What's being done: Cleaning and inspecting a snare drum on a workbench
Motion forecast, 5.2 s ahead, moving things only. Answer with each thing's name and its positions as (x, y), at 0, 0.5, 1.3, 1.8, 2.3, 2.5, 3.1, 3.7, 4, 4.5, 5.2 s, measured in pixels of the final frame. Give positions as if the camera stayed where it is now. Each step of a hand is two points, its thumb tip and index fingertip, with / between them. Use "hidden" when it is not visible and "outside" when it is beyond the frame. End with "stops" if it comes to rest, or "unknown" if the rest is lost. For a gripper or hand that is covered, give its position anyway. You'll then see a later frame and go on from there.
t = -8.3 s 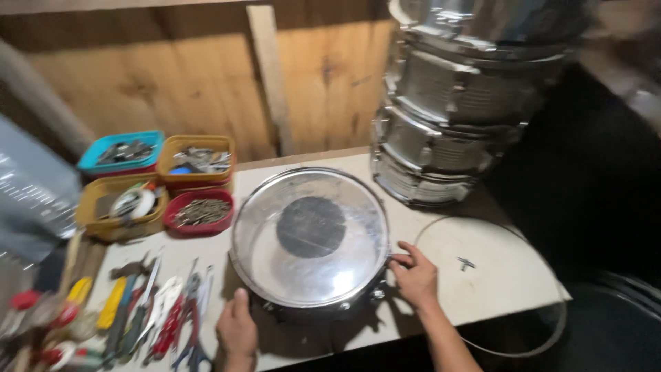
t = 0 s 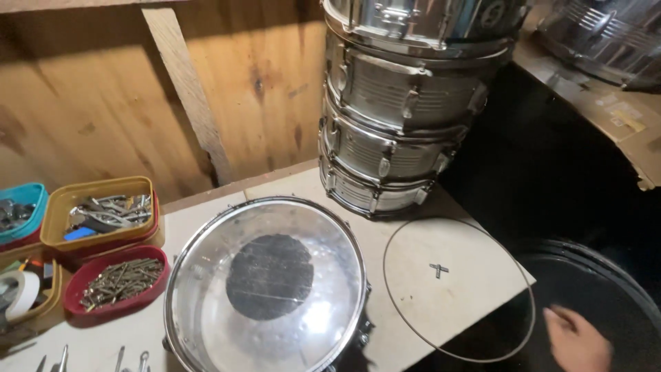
snare drum with clear head and black center dot: (268, 289) (268, 289) (268, 289) (268, 289) (268, 289) (268, 289) (268, 289) (290, 287) (288, 286) (284, 274) (273, 278)
small metal drum key: (439, 270) (441, 267) (433, 271) (436, 267) (388, 301) (379, 308) (380, 278) (374, 274) (375, 266) (373, 285) (365, 265)
right hand: (545, 310)/(549, 312) (443, 274)/(446, 263) (432, 275)/(435, 268) (434, 259)/(441, 264) (390, 300)/(387, 289) (382, 307)/(378, 302) (381, 280)/(376, 272) (376, 267)/(369, 262) (381, 267)/(374, 250) (385, 297)/(376, 281) (366, 268)/(360, 267)

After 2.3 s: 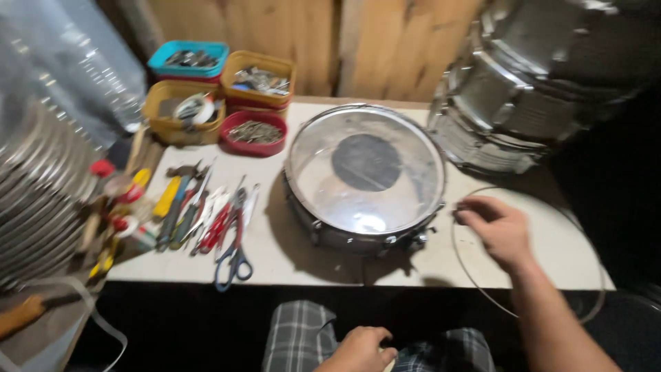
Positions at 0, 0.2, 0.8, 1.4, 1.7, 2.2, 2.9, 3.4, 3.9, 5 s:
small metal drum key: (458, 211) (449, 208) (455, 199) (448, 201) (450, 202) (448, 200) (450, 178) (446, 189) (446, 193) (446, 181)
left hand: (395, 352)/(390, 339) (392, 342)/(390, 331) (380, 319)/(377, 304) (355, 183)/(348, 170) (352, 182)/(342, 172) (287, 184)/(283, 183) (320, 250)/(300, 238) (311, 245)/(299, 252) stops
right hand: (459, 213)/(460, 204) (451, 212)/(449, 207) (455, 203)/(453, 196) (452, 198)/(448, 190) (454, 206)/(454, 189) (453, 215)/(451, 200) (449, 181)/(443, 182) (440, 200)/(443, 187) (464, 203)/(439, 191) (438, 181)/(445, 182)

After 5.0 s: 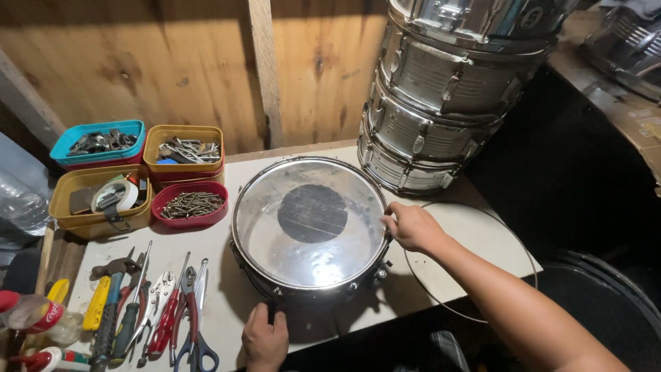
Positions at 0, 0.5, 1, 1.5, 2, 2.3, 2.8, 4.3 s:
snare drum with clear head and black center dot: (311, 227) (311, 228) (311, 227) (309, 228) (311, 228) (312, 231) (330, 232) (339, 230)
left hand: (278, 313)/(268, 321) (279, 315)/(268, 323) (278, 314)/(268, 322) (277, 313)/(267, 319) (276, 313)/(268, 319) (283, 322)/(275, 328) (321, 325)/(307, 332) (273, 295)/(271, 285)
right hand: (384, 219)/(390, 217) (412, 229)/(385, 225) (412, 231)/(388, 224) (388, 230)/(386, 232) (370, 287)/(356, 280) (384, 292)/(364, 283) (405, 285)/(389, 277) (426, 275)/(402, 257)

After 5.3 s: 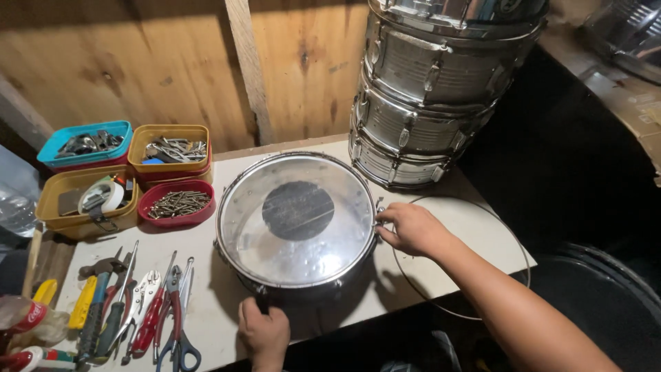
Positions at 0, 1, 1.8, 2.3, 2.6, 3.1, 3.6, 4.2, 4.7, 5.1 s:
small metal drum key: (379, 220) (381, 207) (379, 203) (379, 204) (378, 214) (380, 216) (367, 236) (349, 263) hidden hidden
left hand: (268, 311)/(256, 302) (270, 305)/(263, 307) (272, 306)/(264, 305) (270, 307)/(263, 308) (271, 307)/(264, 305) (270, 307)/(263, 308) (270, 306)/(263, 304) (271, 305)/(264, 300) (223, 270)/(216, 257) (223, 263)/(224, 249)
right hand: (376, 231)/(375, 222) (373, 211)/(373, 204) (371, 208)/(378, 202) (378, 207)/(374, 208) (391, 228)/(375, 222) (370, 217)/(380, 220) (365, 273)/(341, 267) (373, 282)/(336, 279) (356, 281)/(336, 269) (357, 281)/(355, 245)

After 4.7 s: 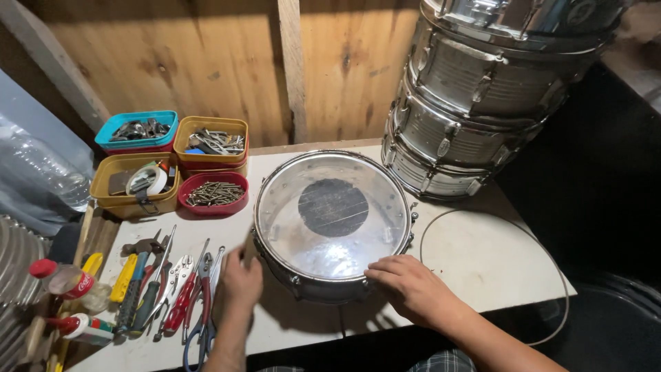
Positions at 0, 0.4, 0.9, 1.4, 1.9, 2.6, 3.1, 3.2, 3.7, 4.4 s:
snare drum with clear head and black center dot: (332, 221) (330, 222) (319, 219) stops
small metal drum key: hidden hidden hidden (399, 229) (397, 217) (397, 213) (396, 210) (397, 210) (398, 223) hidden
left hand: (252, 261)/(247, 247) (252, 254)/(254, 240) (263, 288)/(262, 272) (281, 298)/(275, 288) stops
right hand: (384, 286)/(365, 272) (384, 286)/(385, 250) (399, 242)/(410, 212) (401, 237)/(397, 228) (416, 226)/(393, 218) (412, 222)/(391, 215) (392, 212)/(393, 211) (406, 215)/(391, 209) (392, 227)/(402, 228) (376, 280)/(349, 273)

